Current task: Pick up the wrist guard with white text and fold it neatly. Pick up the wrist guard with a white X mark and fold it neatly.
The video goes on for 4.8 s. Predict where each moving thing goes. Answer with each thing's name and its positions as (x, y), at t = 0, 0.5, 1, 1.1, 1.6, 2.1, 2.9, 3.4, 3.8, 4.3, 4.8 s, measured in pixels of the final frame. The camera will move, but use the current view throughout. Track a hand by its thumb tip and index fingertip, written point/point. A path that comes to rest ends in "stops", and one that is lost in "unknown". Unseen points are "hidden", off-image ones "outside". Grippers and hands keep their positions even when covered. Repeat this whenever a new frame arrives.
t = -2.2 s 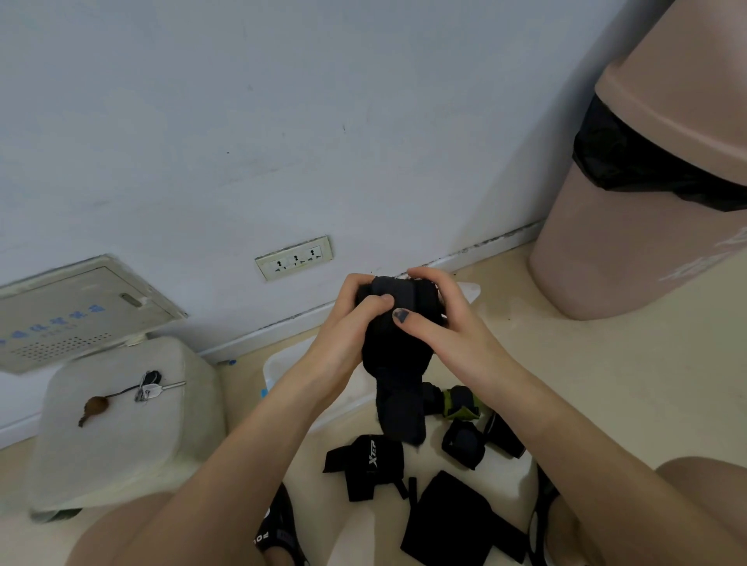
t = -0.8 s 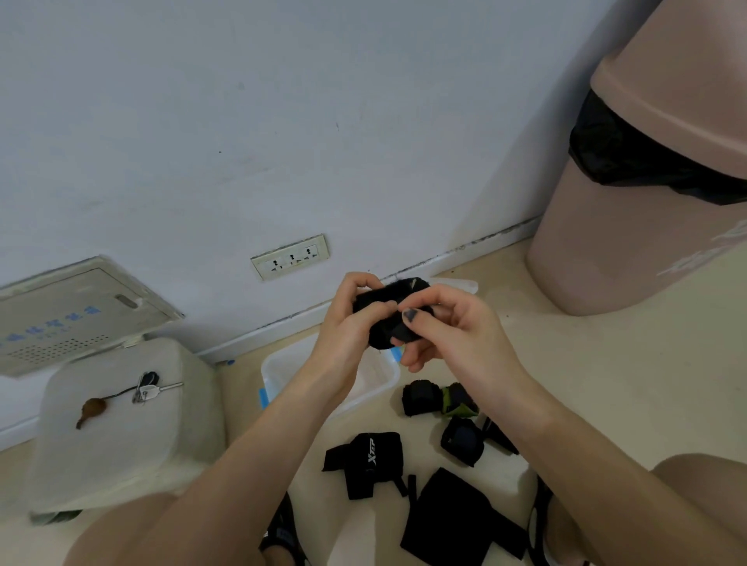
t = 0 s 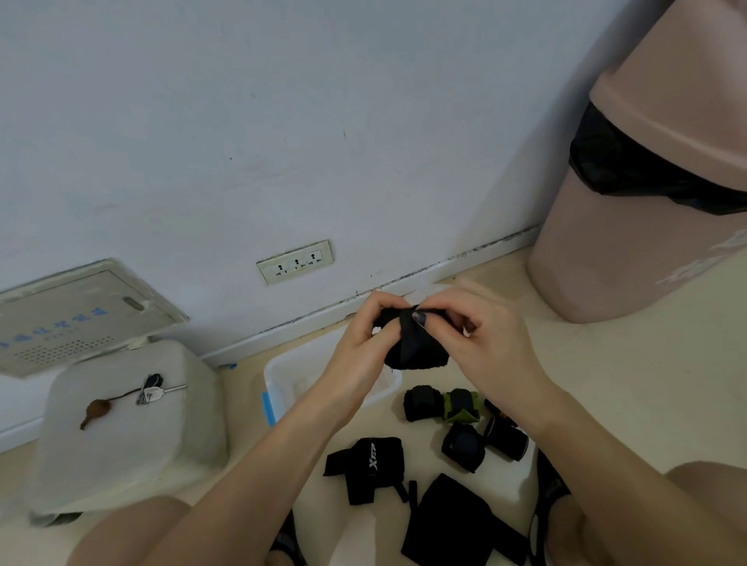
rolled black wrist guard: (416, 341) (421, 352) (431, 367) (436, 375) (452, 439) (495, 468) (501, 465) (508, 474) stops
black wrist guard with white XTEP logo: (370, 466) (370, 466) (370, 466) (370, 466) (370, 466) (383, 473) (373, 468) (374, 483) (369, 487) (380, 464) (390, 470)
wide black wrist guard with strap: (453, 524) (453, 524) (453, 524) (453, 524) (453, 524) (453, 524) (453, 524) (451, 529) (447, 517) (456, 519) (468, 502)
left hand: (414, 318)/(416, 313) (420, 320)/(418, 329) (429, 341)/(431, 346) (430, 351)/(437, 352) (437, 394)/(451, 403) (419, 463)/(406, 440) (384, 486)/(373, 431) (369, 478)/(358, 451) (375, 461)/(370, 463) (388, 463)/(378, 467) (402, 459)/(407, 434)
right hand: (424, 315)/(415, 314) (430, 308)/(424, 308) (450, 331)/(444, 321) (457, 340)/(448, 327) (440, 476)/(445, 404) (482, 480)/(499, 453) (495, 485)/(497, 457) (490, 537)/(497, 509) (482, 519)/(485, 523) (473, 518)/(467, 504) (482, 446)/(461, 424)

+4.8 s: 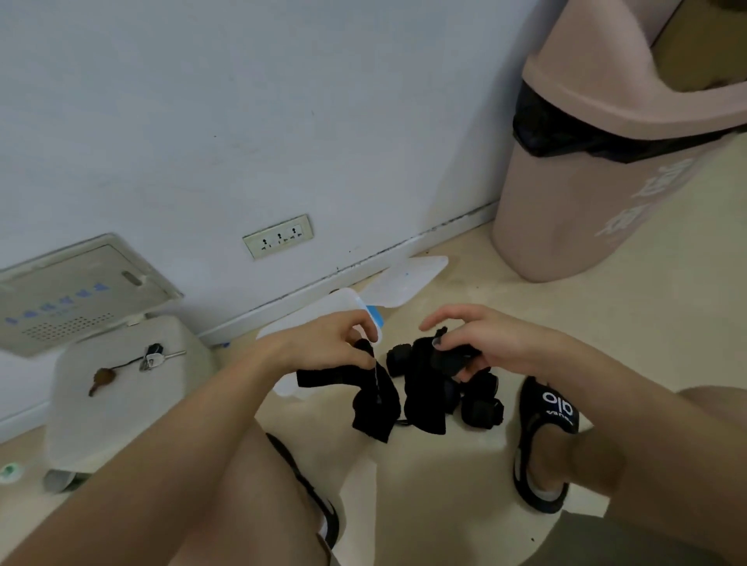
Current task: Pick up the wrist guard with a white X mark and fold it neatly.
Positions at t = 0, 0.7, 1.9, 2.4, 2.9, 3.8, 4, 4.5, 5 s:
black wrist guard with white XTEP logo: (370, 391) (378, 391) (360, 376) (365, 331) (402, 335) (381, 330) (374, 313) (397, 336) (394, 345)
wide black wrist guard with strap: (428, 387) (423, 369) (426, 396) (413, 411) (428, 353) (430, 326) (420, 338) (407, 370) (413, 370)
left hand: (374, 359)/(378, 342) (409, 365)/(393, 366) (345, 369)/(375, 338) (348, 270)/(364, 292) (384, 311)/(369, 279) (366, 307)/(384, 289) (370, 304)/(383, 287) (367, 294)/(393, 293) (378, 301)/(392, 287)
right hand: (438, 346)/(421, 332) (416, 325)/(400, 321) (407, 361)/(417, 367) (408, 349)/(413, 360) (424, 296)/(416, 310) (439, 285)/(427, 293) (421, 305)/(414, 314) (410, 315)/(402, 325) (409, 316)/(399, 326)

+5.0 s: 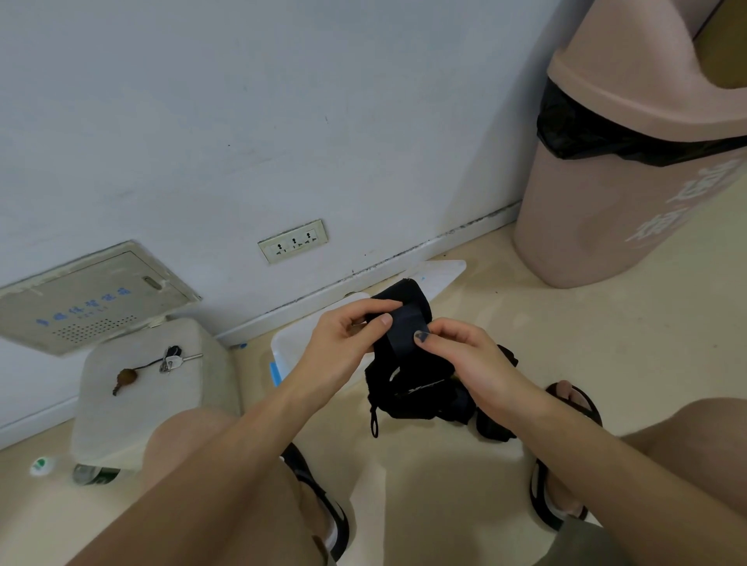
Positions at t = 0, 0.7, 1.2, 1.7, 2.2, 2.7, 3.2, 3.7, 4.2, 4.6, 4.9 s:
black wrist guard with white XTEP logo: (403, 362) (404, 366) (406, 362) (413, 367) (419, 362) (421, 360) (401, 330) (384, 325) (386, 329) (396, 338) (403, 343)
wide black wrist guard with strap: (421, 390) (416, 398) (421, 387) (424, 398) (428, 392) (424, 399) (410, 372) (409, 380) (401, 364) (406, 372) (417, 381)
left hand: (386, 317)/(401, 304) (386, 318)/(402, 304) (385, 324)/(403, 316) (392, 329)/(410, 322) (401, 332)/(406, 310) (411, 333)/(423, 317) (360, 289)/(373, 276) (338, 275)/(348, 264) (353, 284)/(368, 278) (364, 288)/(377, 283) (375, 289)/(387, 286)
right hand: (419, 333)/(408, 343) (416, 334)/(406, 345) (411, 326)/(420, 328) (415, 327)/(403, 332) (426, 313)/(412, 319) (430, 308)/(416, 314) (407, 369)/(421, 334) (435, 425)/(432, 411) (434, 394)/(424, 363) (418, 323)/(421, 328) (421, 320)/(426, 346)

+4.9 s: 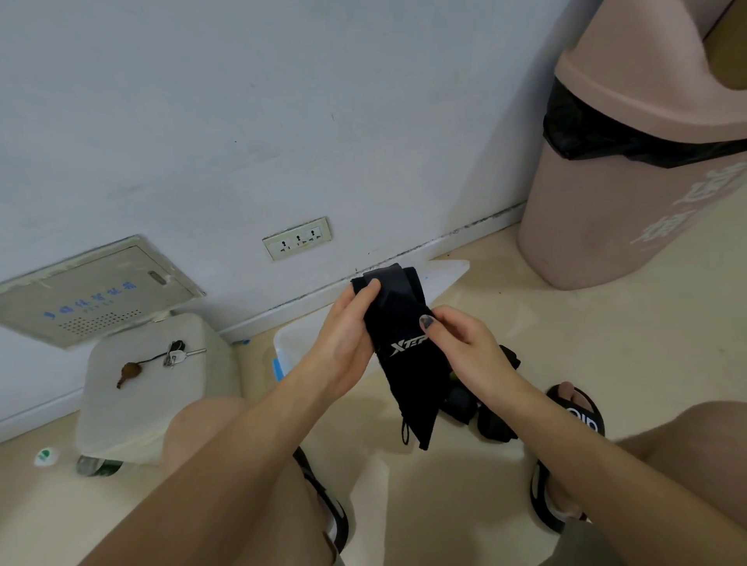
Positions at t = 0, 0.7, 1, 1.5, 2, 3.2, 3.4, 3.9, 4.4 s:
black wrist guard with white XTEP logo: (406, 341) (405, 343) (397, 323) (405, 344) (403, 345) (414, 365) (429, 368) (433, 367) (426, 362)
wide black wrist guard with strap: (419, 378) (411, 378) (416, 368) (410, 368) (410, 371) (416, 384) (433, 382) (435, 382) (428, 377)
left hand: (379, 286)/(391, 283) (395, 310)/(391, 290) (370, 288)/(382, 273) (401, 313)/(413, 305) (386, 298)/(403, 304) (416, 334)/(426, 321) (416, 350)/(432, 337) (430, 340)/(444, 340) (424, 331)/(413, 329)
right hand: (424, 318)/(428, 344) (423, 327)/(423, 323) (418, 322)/(412, 320) (421, 316)/(414, 321) (420, 328)/(424, 344) (422, 331)/(414, 319) (428, 323)/(425, 316) (436, 319)/(428, 315) (428, 329)/(424, 326)

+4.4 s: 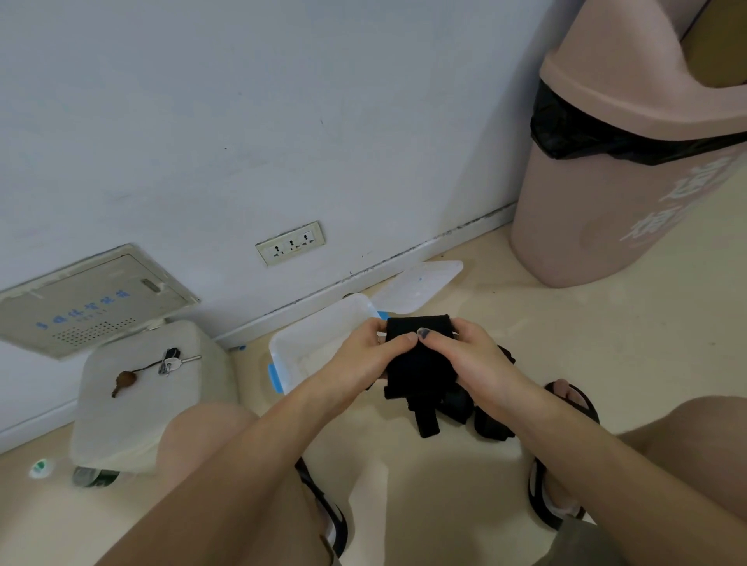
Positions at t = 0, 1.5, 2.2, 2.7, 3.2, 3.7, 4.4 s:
black wrist guard with white XTEP logo: (418, 362) (400, 338) (418, 334) (419, 332) (416, 334) (413, 339) (410, 350)
wide black wrist guard with strap: (420, 377) (397, 360) (419, 362) (419, 358) (414, 364) (412, 365) (411, 376)
left hand: (415, 331)/(405, 329) (390, 311)/(385, 316) (365, 295)/(381, 308) (378, 297)/(395, 314) (372, 291)/(364, 309) (384, 297)/(376, 313) (396, 306)/(395, 314)
right hand: (419, 329)/(416, 326) (419, 310)/(417, 302) (428, 287)/(427, 297) (428, 290)/(424, 297) (428, 292)/(419, 295) (423, 299)/(413, 306) (407, 316)/(410, 310)

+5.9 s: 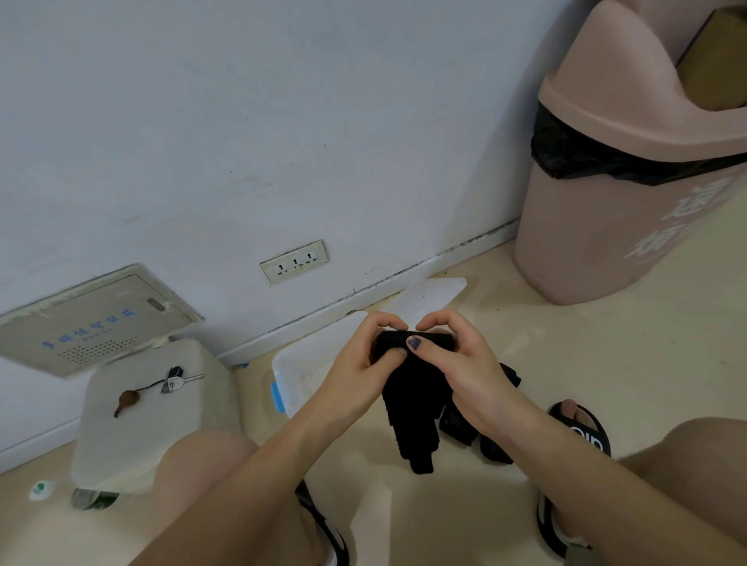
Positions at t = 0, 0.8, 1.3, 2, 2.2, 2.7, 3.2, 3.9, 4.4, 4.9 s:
black wrist guard with white XTEP logo: (412, 372) (412, 370) (415, 375) (411, 373) (419, 376) (406, 361) (408, 358) (397, 348) stops
wide black wrist guard with strap: (413, 397) (405, 396) (418, 402) (406, 400) (430, 403) (395, 388) (414, 396) (405, 386) (396, 389) (397, 393)
left hand: (401, 344)/(407, 331) (396, 338)/(406, 323) (395, 345)/(407, 330) (391, 348)/(402, 335) (397, 350)/(407, 327) (398, 343)/(402, 324) (397, 336)/(400, 320) (391, 330)/(393, 313) (395, 333)/(394, 318) (395, 338)/(394, 320)
right hand: (410, 338)/(416, 331) (412, 333)/(408, 330) (411, 336)/(407, 332) (415, 328)/(407, 328) (415, 339)/(410, 328) (417, 331)/(409, 326) (420, 341)/(425, 318) (421, 365)/(418, 338) (428, 368)/(395, 343) (439, 383)/(410, 362)

